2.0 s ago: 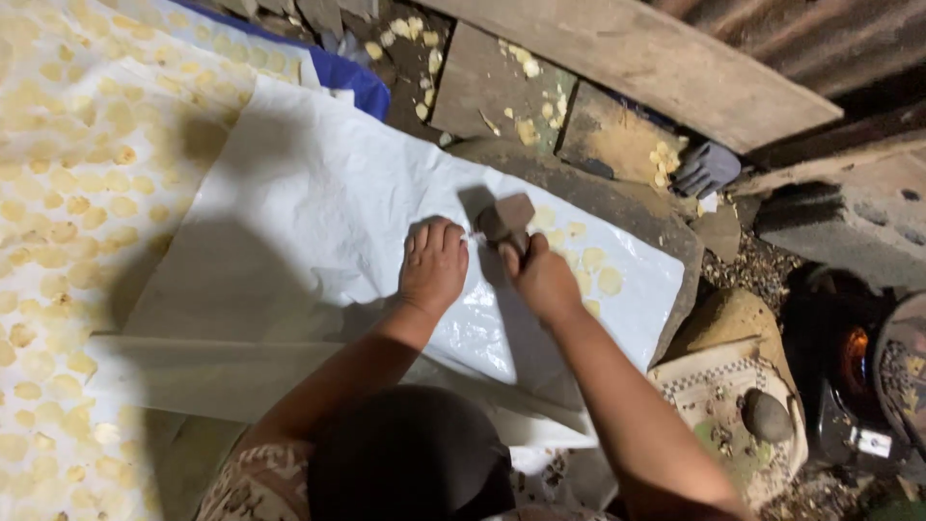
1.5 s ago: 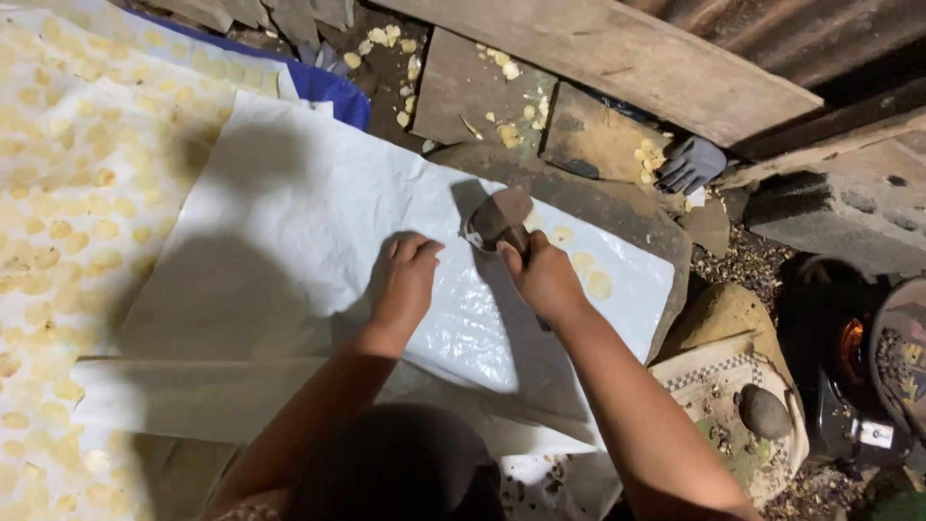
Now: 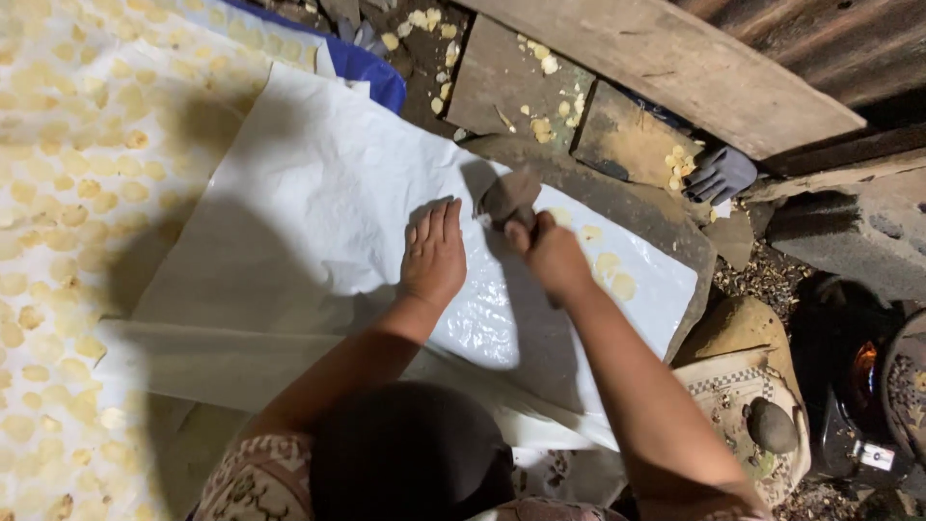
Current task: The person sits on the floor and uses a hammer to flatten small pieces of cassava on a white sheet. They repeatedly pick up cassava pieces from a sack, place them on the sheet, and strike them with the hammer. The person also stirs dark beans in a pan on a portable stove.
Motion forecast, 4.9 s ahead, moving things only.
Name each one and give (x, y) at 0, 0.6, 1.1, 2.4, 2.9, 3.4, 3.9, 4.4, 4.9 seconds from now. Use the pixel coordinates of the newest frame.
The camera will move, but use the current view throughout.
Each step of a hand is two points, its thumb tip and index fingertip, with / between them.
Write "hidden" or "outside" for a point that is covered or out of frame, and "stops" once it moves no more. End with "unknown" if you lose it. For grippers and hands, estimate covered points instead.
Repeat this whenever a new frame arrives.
metal hammer with brown handle: (517, 207) (511, 210) (572, 357) (619, 337) stops
round grey stone: (771, 426) (771, 426) (771, 426) (806, 452) (781, 442) (781, 442) (781, 442) (780, 468) (779, 495)
handful of small roasted nuts: hidden hidden hidden hidden hidden hidden (889, 373) (837, 400) (774, 433)
left hand: (461, 233)/(461, 200) (461, 233)/(458, 200) (463, 241)/(463, 208) (613, 326)/(642, 267) (593, 461)/(616, 446) unknown
right hand: (515, 229)/(537, 233) (504, 236)/(529, 237) (559, 375)/(583, 374) (835, 486)/(819, 464) outside (925, 397)/outside (889, 376)/(888, 375) (796, 451)/(811, 430) (797, 511)/(805, 487)

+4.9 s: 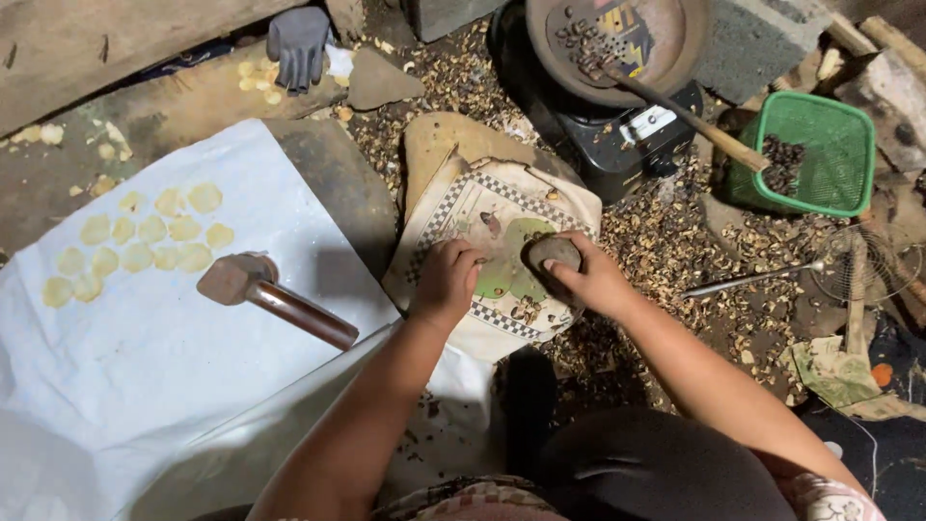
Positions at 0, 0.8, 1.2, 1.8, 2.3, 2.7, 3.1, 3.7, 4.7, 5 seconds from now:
round grey stone: (553, 256) (522, 249) (512, 250) (510, 246) (499, 240) (508, 239) (502, 242) (486, 236) (463, 227) (492, 207)
left hand: (480, 265)/(484, 252) (469, 256)/(470, 246) (491, 264)/(483, 249) (473, 255)/(472, 243) (480, 263)/(471, 242) (463, 255)/(466, 243) (477, 252)/(481, 240) (465, 249)/(461, 239) (475, 278)/(441, 236) (453, 278)/(440, 240)
right hand: (551, 265)/(555, 233) (522, 260)/(527, 233) (515, 271)/(514, 236) (511, 259)/(519, 231) (501, 262)/(501, 230) (508, 253)/(516, 227) (508, 264)/(507, 230) (494, 256)/(494, 223) (472, 244)/(471, 217) (499, 225)/(487, 200)

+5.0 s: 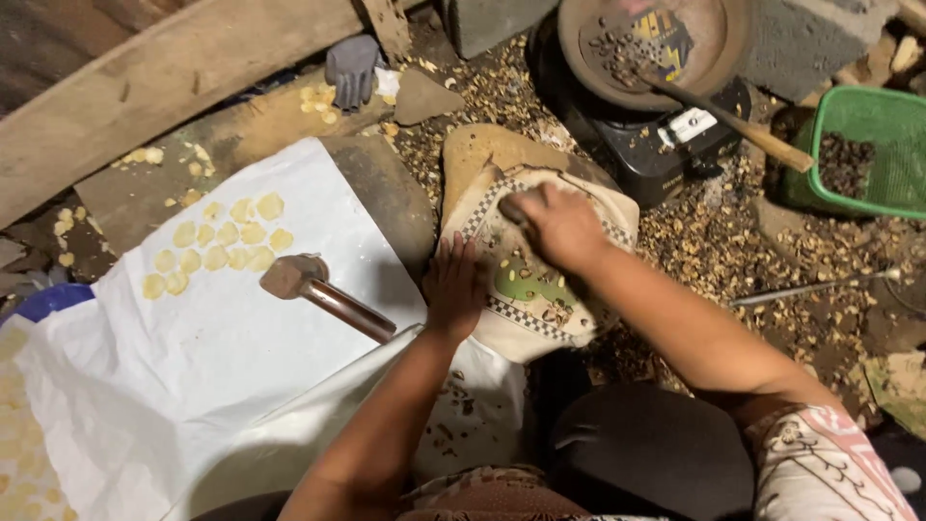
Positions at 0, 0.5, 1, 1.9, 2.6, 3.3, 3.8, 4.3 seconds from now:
round grey stone: (518, 207) (537, 212) stops
handful of small roasted nuts: (517, 271) (517, 271) (502, 267) (473, 259) (481, 264) (497, 283) (517, 299) hidden
left hand: (484, 276)/(471, 240) (507, 262)/(505, 256) (478, 241)/(488, 243) (473, 237)/(490, 236) (486, 241)/(494, 244) (499, 259)/(506, 267) (514, 278)/(520, 282) (287, 226)/(312, 209)
right hand: (525, 224)/(514, 201) (560, 283)/(565, 273) (511, 250)/(518, 246) (550, 269)/(548, 258) (578, 258)/(578, 255) (574, 266)/(580, 257) (517, 285)/(516, 286) (518, 233)/(518, 218)

